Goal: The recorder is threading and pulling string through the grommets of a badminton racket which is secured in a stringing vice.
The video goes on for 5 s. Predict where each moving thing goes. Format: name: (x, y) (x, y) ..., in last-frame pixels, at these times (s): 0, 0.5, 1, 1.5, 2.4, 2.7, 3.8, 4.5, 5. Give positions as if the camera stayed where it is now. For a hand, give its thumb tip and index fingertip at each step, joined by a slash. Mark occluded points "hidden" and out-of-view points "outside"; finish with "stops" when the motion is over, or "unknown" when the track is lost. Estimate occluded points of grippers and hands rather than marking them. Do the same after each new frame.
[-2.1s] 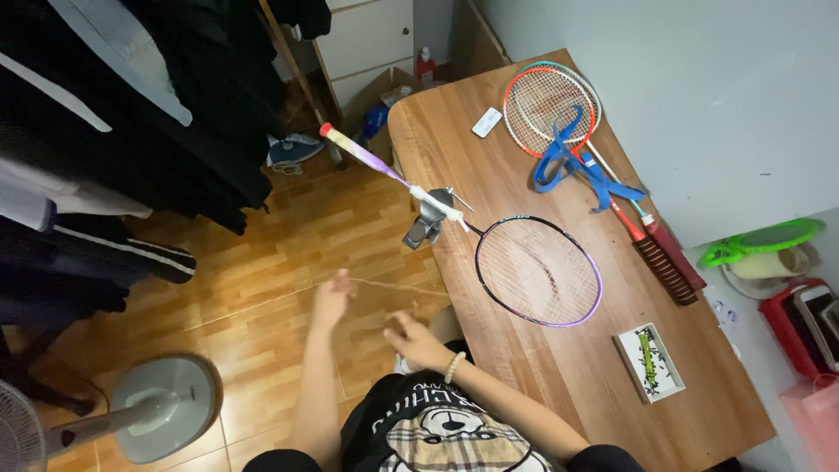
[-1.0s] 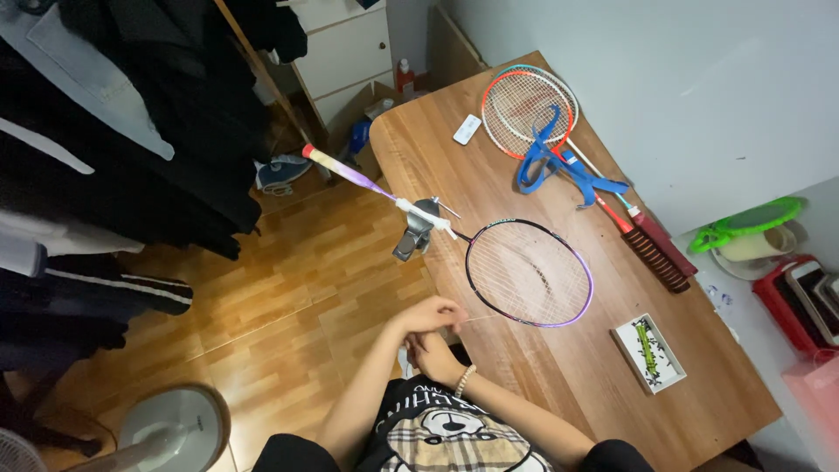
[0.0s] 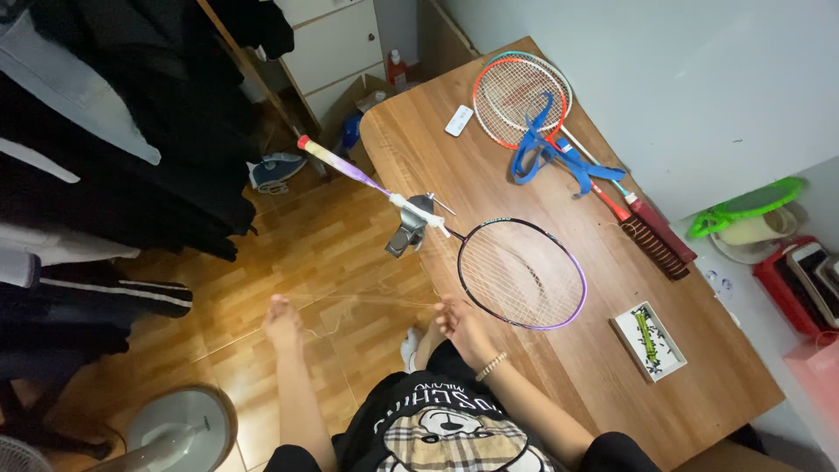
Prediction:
thin pale racket string: (361, 299) (371, 321) (419, 340) (404, 310) (418, 309) (438, 319) (440, 325) (380, 292) (380, 296)
left hand: (269, 303)/(277, 296) (293, 312)/(300, 316) (432, 334)/(450, 342) (380, 316)/(383, 318) (383, 310)/(380, 316) (409, 322)/(409, 331) (433, 323)/(446, 325) (340, 289)/(350, 297) (281, 280)/(282, 282)
right hand: (452, 301)/(444, 300) (425, 328)/(422, 328) (384, 384)/(378, 384) (376, 364)/(370, 345) (486, 302)/(474, 295) (498, 290)/(485, 286) (397, 383)/(385, 381) (442, 305)/(429, 293) (506, 295)/(495, 299)

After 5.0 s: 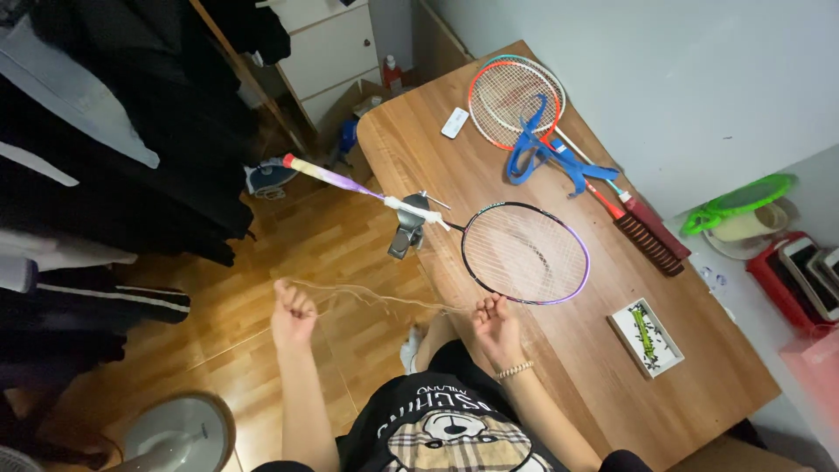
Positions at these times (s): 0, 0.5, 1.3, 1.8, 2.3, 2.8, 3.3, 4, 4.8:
purple and black badminton racket: (511, 248) (511, 248) (511, 248) (510, 247) (507, 251) (485, 299) (473, 302) stops
thin pale racket string: (380, 298) (346, 326) hidden hidden hidden hidden hidden hidden hidden
left hand: (280, 284)/(281, 285) (239, 308)/(242, 300) (339, 294)/(337, 299) (456, 296)/(457, 287) (474, 280)/(471, 275) (437, 293)/(440, 304) (437, 306)/(434, 313) (443, 322)/(442, 313) (440, 320)/(442, 312)
right hand: (505, 294)/(494, 299) (430, 328)/(421, 336) (508, 274)/(527, 247) (508, 292)/(518, 256) (504, 297)/(514, 264) (474, 335)/(488, 313) (530, 291)/(528, 287) (526, 289)/(530, 290) (541, 283)/(525, 288)

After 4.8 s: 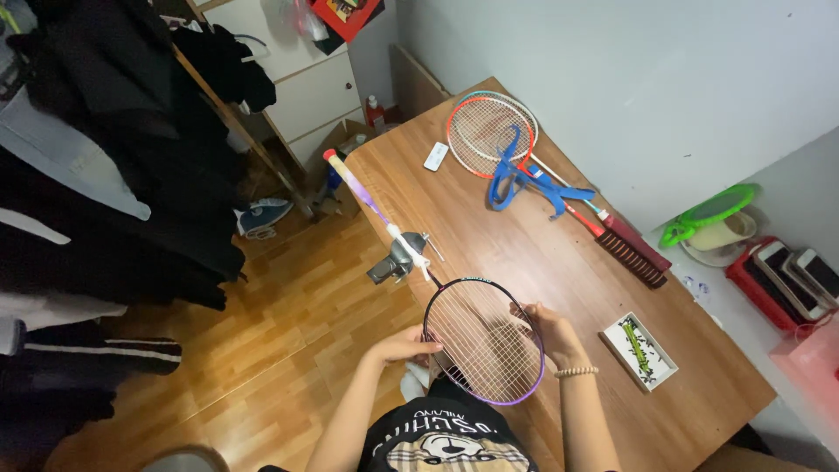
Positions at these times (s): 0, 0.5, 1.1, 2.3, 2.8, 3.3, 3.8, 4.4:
thin pale racket string: hidden hidden (598, 320) (493, 237) (555, 254) (560, 274) (557, 274) (514, 259)
left hand: (441, 347)/(442, 340) (466, 332)/(452, 348) (542, 309)/(543, 315) (401, 180)/(415, 176) (384, 201)/(393, 197) (520, 290)/(522, 277) (513, 254)/(516, 255) (473, 228)/(482, 233)
right hand: (537, 302)/(522, 309) (581, 310)/(567, 319) (671, 305)/(671, 316) (581, 278)/(574, 284) (717, 294)/(723, 292) (615, 274)/(604, 286) (608, 284)/(619, 283) (554, 273)/(544, 284)

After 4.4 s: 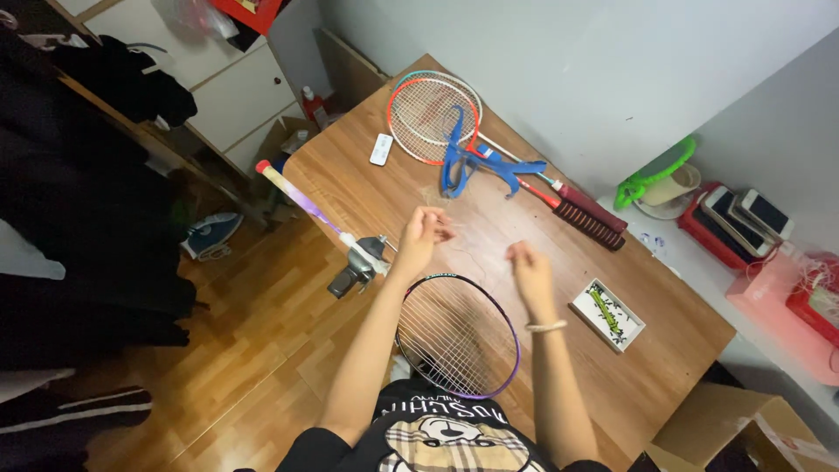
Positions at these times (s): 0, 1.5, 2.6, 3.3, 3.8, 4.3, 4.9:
purple and black badminton racket: (448, 326) (444, 317) (451, 308) (455, 317) (456, 319) stops
thin pale racket string: (475, 239) (543, 240) (492, 271) (559, 213) (596, 221) (507, 276) (508, 271)
left hand: (429, 214)/(439, 217) (495, 292)/(497, 273) (492, 261)/(498, 269) (491, 254)/(491, 235) (494, 257)/(497, 265) (504, 260)/(510, 271) (505, 270)/(503, 261)
right hand: (516, 247)/(508, 259) (605, 208)/(613, 206) (488, 280)/(487, 269) (602, 195)/(595, 193) (563, 252)/(585, 229) (502, 284)/(501, 278) (503, 274)/(502, 280)

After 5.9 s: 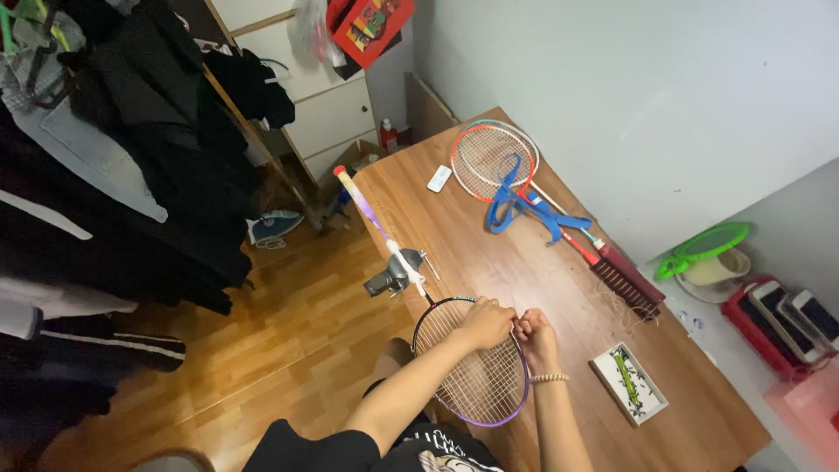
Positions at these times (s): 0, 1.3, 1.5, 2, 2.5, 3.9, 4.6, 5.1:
purple and black badminton racket: (464, 355) (462, 358) (462, 358) (462, 358) (464, 356) (474, 327) stops
thin pale racket string: (516, 321) (519, 318) (556, 316) (553, 304) (515, 320) (459, 383) stops
left hand: (510, 322)/(510, 321) (513, 293)/(518, 306) (525, 316)/(528, 309) (536, 283)/(541, 293) (497, 287)/(502, 281) (456, 378)/(456, 383) (453, 385)/(460, 391) (453, 381)/(458, 391)
right hand: (527, 313)/(527, 315) (535, 315)/(525, 320) (606, 305)/(599, 308) (568, 325)/(564, 318) (507, 344)/(510, 334) (539, 308)/(538, 300) (454, 385)/(464, 385) (445, 399)/(457, 398)

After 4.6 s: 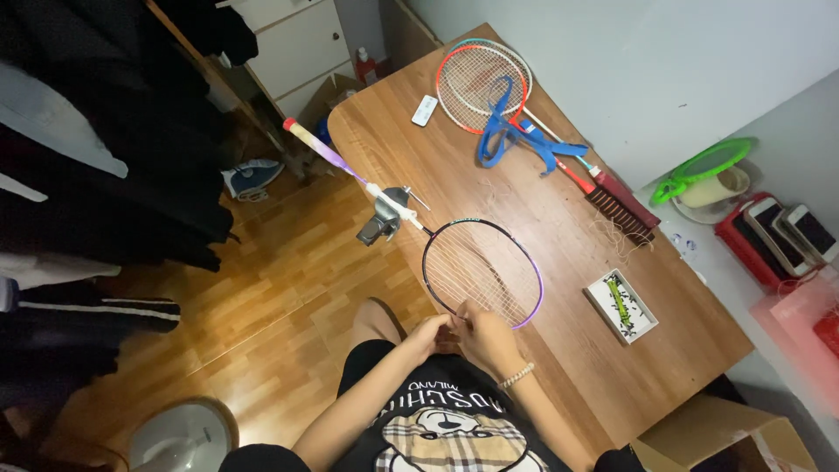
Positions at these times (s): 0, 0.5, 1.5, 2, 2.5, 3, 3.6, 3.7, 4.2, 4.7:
thin pale racket string: (455, 321) (451, 319) (438, 328) (423, 308) (436, 323) (379, 298) (357, 328) (369, 320) (431, 326) (360, 306)
left hand: (452, 321)/(459, 326) (452, 318)/(458, 327) (447, 321)/(448, 325) (392, 299)/(397, 312) (412, 301)/(431, 331) (338, 297)/(347, 299) (276, 331)/(278, 332) (295, 329)/(297, 325) (418, 351)/(427, 357) (295, 312)/(302, 316)
right hand: (453, 320)/(463, 319) (445, 334)/(457, 333) (421, 352)/(414, 342) (453, 302)/(441, 309) (390, 347)/(384, 360) (396, 332)/(398, 328) (429, 314)/(416, 316) (407, 326)/(394, 336) (371, 408)/(368, 413) (386, 362)/(377, 345)

